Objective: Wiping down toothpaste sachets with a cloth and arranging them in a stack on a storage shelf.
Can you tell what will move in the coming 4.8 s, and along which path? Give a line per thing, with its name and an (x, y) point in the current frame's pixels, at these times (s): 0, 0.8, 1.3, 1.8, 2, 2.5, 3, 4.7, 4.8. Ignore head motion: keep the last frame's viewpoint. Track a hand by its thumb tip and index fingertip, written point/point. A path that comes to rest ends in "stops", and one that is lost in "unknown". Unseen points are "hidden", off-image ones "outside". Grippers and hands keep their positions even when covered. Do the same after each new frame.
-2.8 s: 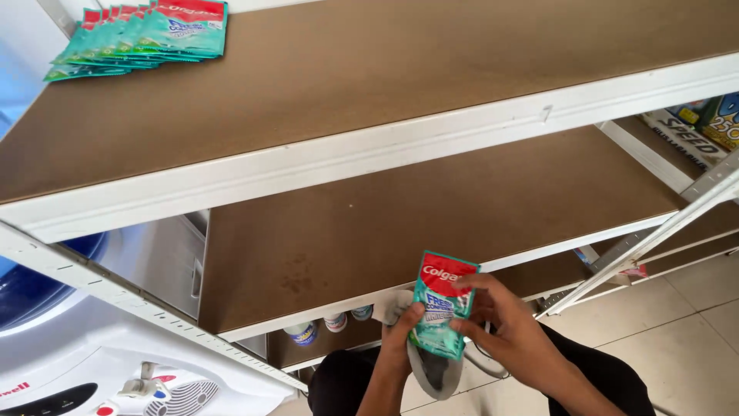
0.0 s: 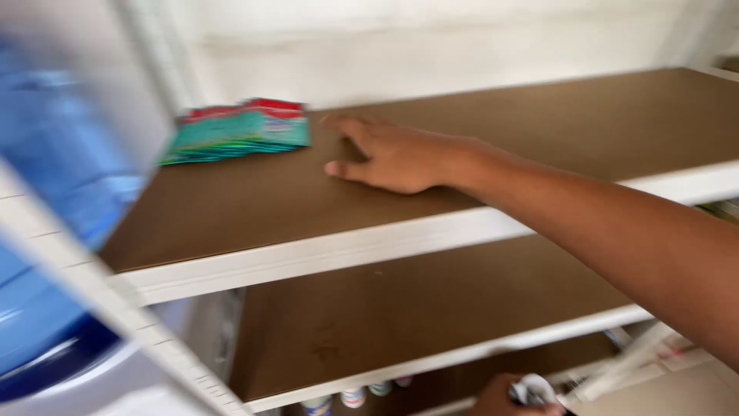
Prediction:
teal Colgate toothpaste sachet: hidden (582, 411) (540, 379) outside outside outside outside outside outside
grey and striped cloth: (533, 391) hidden hidden hidden outside outside outside outside outside
right hand: (332, 170)/(333, 121) (498, 340)/(486, 307) (526, 386)/(542, 343) (587, 410)/(586, 380) outside outside outside outside outside

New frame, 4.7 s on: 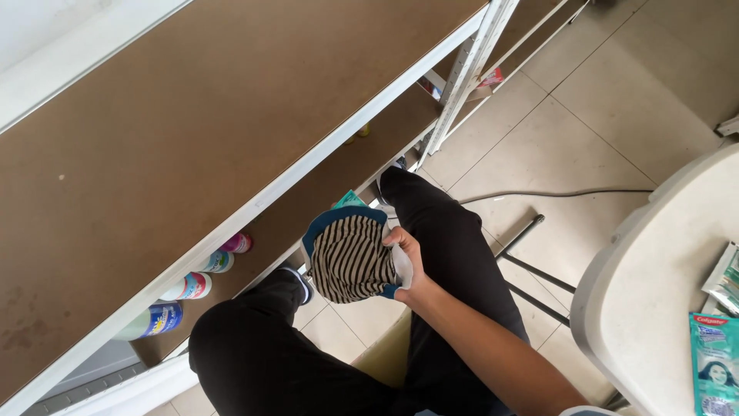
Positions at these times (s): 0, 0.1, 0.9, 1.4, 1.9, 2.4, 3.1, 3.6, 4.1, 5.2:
teal Colgate toothpaste sachet: (350, 202) (350, 198) (356, 198) (360, 200) (353, 200) (358, 212) (354, 196) (346, 201) (346, 193) (396, 258)
grey and striped cloth: (352, 255) (352, 251) (359, 251) (367, 249) (366, 246) (362, 249) (346, 249) (341, 253) (340, 247) (351, 239)
right hand: (385, 239)/(357, 233) (385, 237)/(356, 232) (388, 237)/(357, 230) (398, 240)/(365, 233) (403, 222)/(360, 223) (403, 221)/(366, 225) (388, 238)/(357, 234) (382, 241)/(350, 233) (383, 240)/(349, 232) (402, 243)/(364, 233)

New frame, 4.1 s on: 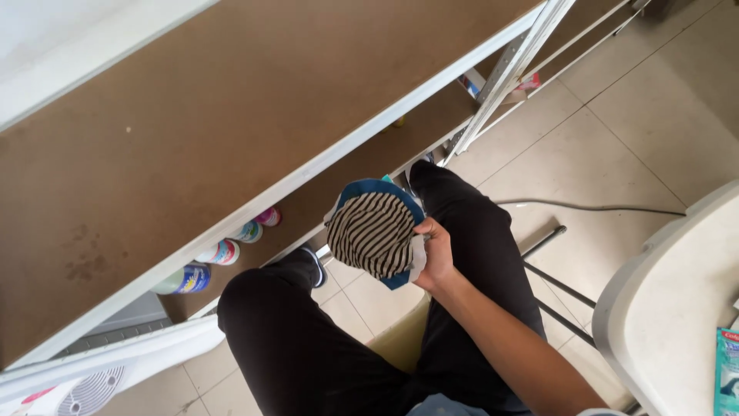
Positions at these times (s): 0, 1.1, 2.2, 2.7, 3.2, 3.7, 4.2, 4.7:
teal Colgate toothpaste sachet: (388, 179) (431, 246) (422, 228) (422, 219) (422, 221) (406, 235) (409, 229) (403, 241)
grey and striped cloth: (375, 232) (390, 223) (380, 225) (355, 247) (367, 235) (360, 219) (337, 229) (354, 234)
left hand: (410, 396)/(388, 332) (419, 244)/(402, 201) (411, 244)/(420, 225) (324, 218)/(342, 199) (353, 234)/(352, 210) (373, 224)/(356, 203) (340, 217)/(332, 209) (361, 222)/(354, 210)
right hand: (418, 229)/(384, 219) (436, 233)/(399, 220) (434, 240)/(397, 221) (459, 225)/(409, 195) (458, 228)/(408, 195) (430, 241)/(391, 214) (442, 235)/(398, 216) (429, 245)/(390, 218)

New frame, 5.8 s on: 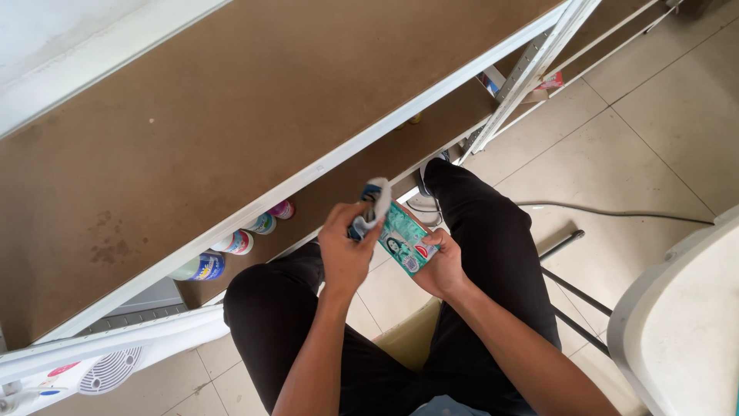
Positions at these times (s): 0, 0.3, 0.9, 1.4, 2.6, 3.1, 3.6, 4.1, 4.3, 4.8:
teal Colgate toothpaste sachet: (404, 238) (405, 239) (404, 244) (404, 237) (402, 226) (391, 212) (390, 209) (399, 210) (398, 206) (407, 210)
grey and striped cloth: (371, 209) (372, 210) (387, 211) (381, 199) (412, 215) (426, 229) (417, 224) (423, 239) (416, 222) (419, 244)
left hand: (379, 218)/(368, 205) (380, 218)/(370, 204) (385, 226)/(380, 203) (387, 223)/(381, 199) (413, 237)/(409, 213) (426, 245)/(422, 225) (421, 243)/(417, 221) (420, 256)/(419, 234) (412, 249)/(411, 226) (416, 263)/(415, 239)
right hand: (426, 239)/(392, 213) (425, 238)/(391, 211) (420, 238)/(388, 216) (421, 223)/(391, 212) (447, 201)/(400, 208) (444, 202)/(405, 209) (445, 204)/(402, 209) (453, 197)/(405, 203) (454, 196)/(402, 200) (460, 195)/(406, 196)

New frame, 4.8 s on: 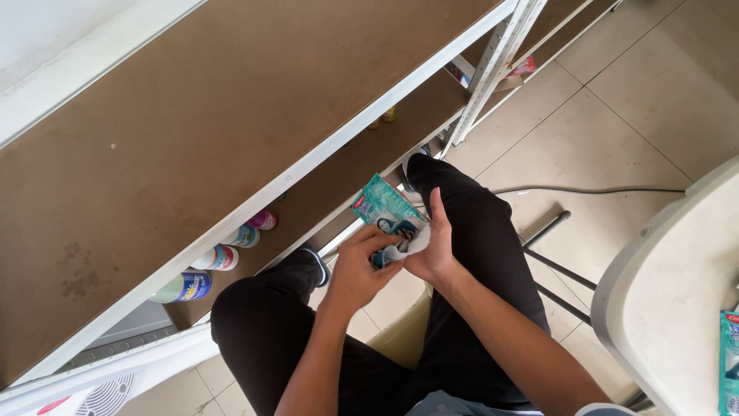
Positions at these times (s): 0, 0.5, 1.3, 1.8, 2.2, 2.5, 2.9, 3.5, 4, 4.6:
teal Colgate toothpaste sachet: (388, 209) (384, 207) (380, 209) (385, 227) (392, 223) stops
grey and striped cloth: (402, 243) (396, 232) (393, 217) (347, 197) (346, 200) (345, 203) (347, 200) (346, 200) (364, 215) (357, 206)
left hand: (400, 262)/(397, 238) (399, 251)/(392, 231) (393, 239)/(385, 222) (357, 209)/(346, 198) (355, 211)/(344, 198) (354, 220)/(344, 201) (357, 219)/(346, 201) (355, 219)/(345, 200) (368, 233)/(361, 209) (365, 227)/(356, 206)
right hand: (439, 190)/(386, 195) (432, 194)/(381, 197) (414, 214)/(384, 207) (411, 228)/(375, 210) (421, 220)/(383, 206) (426, 216)/(387, 200) (430, 215)/(393, 199) (424, 219)/(386, 203) (427, 222)/(382, 180) (425, 223)/(383, 179)

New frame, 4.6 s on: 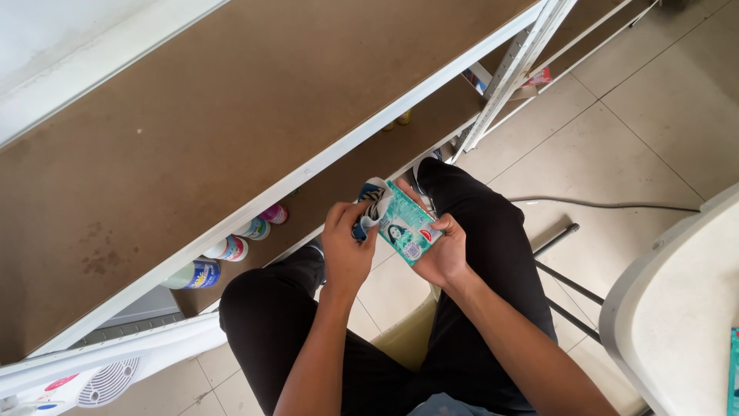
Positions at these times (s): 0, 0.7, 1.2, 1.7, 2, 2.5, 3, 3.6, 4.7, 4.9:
teal Colgate toothpaste sachet: (406, 223) (402, 208) (408, 207) (407, 208) (407, 209) (407, 212) (401, 228) (395, 242) (384, 215) (381, 211)
grey and striped cloth: (372, 207) (412, 238) (403, 230) (415, 243) (417, 244) (392, 224) (362, 209) (372, 205) (419, 233) (409, 220)
left hand: (378, 227)/(371, 206) (404, 252)/(405, 229) (401, 252)/(401, 229) (410, 264)/(412, 240) (412, 264)/(413, 240) (397, 242)/(391, 224) (369, 220)/(361, 205) (369, 221)/(363, 201) (413, 251)/(412, 226) (407, 243)/(406, 219)
right hand: (439, 226)/(398, 181) (440, 220)/(403, 179) (445, 216)/(409, 177) (444, 216)/(408, 177) (445, 216)/(411, 176) (445, 222)/(406, 184) (431, 226)/(393, 208) (411, 239)/(380, 214) (441, 201)/(397, 209) (441, 201)/(395, 212)

